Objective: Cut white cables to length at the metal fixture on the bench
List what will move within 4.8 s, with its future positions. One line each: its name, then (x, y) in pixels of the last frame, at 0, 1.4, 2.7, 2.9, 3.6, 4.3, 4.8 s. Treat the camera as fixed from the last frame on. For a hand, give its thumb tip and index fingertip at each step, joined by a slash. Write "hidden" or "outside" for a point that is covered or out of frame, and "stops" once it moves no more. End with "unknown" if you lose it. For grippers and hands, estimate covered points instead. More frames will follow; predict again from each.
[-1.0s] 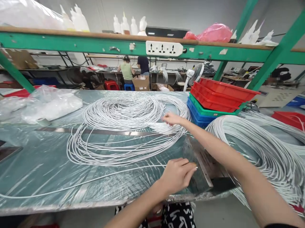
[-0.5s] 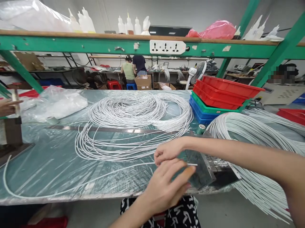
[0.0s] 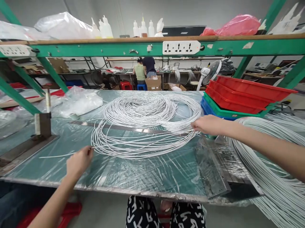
white cable: hidden hidden (100, 164) (126, 155) (139, 153) (138, 157) (139, 157)
left hand: (92, 147)/(92, 148) (101, 134)/(103, 134) (137, 169)/(140, 169) (184, 164)/(185, 170) (203, 168)/(206, 174) stops
right hand: (197, 128)/(198, 131) (189, 115)/(188, 116) (186, 116)/(189, 116) stops

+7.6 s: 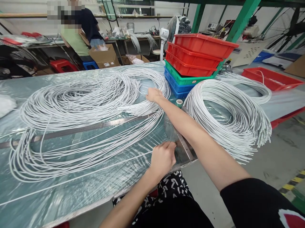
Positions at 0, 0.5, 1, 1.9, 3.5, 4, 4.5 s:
white cable: (83, 175) (83, 176) (82, 176) (70, 184) (38, 146) (82, 160) hidden
right hand: (146, 96)/(148, 93) (146, 96)/(148, 93) (146, 96)/(148, 94) (145, 98)/(148, 98) (162, 103)/(161, 104) (156, 108)/(152, 105) (138, 104)/(140, 105)

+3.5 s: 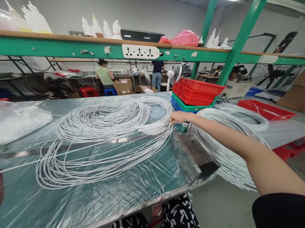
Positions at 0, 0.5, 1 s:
white cable: (81, 149) (104, 168) hidden
right hand: (173, 124)/(172, 125) (168, 128)/(164, 125) (153, 124)/(154, 125)

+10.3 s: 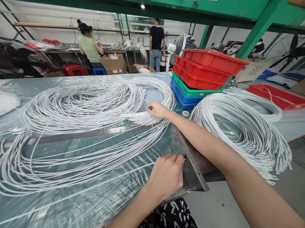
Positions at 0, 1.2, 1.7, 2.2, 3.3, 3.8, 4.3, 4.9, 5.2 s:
white cable: (86, 190) (84, 185) (82, 187) (80, 188) (78, 193) (77, 193) (76, 193) stops

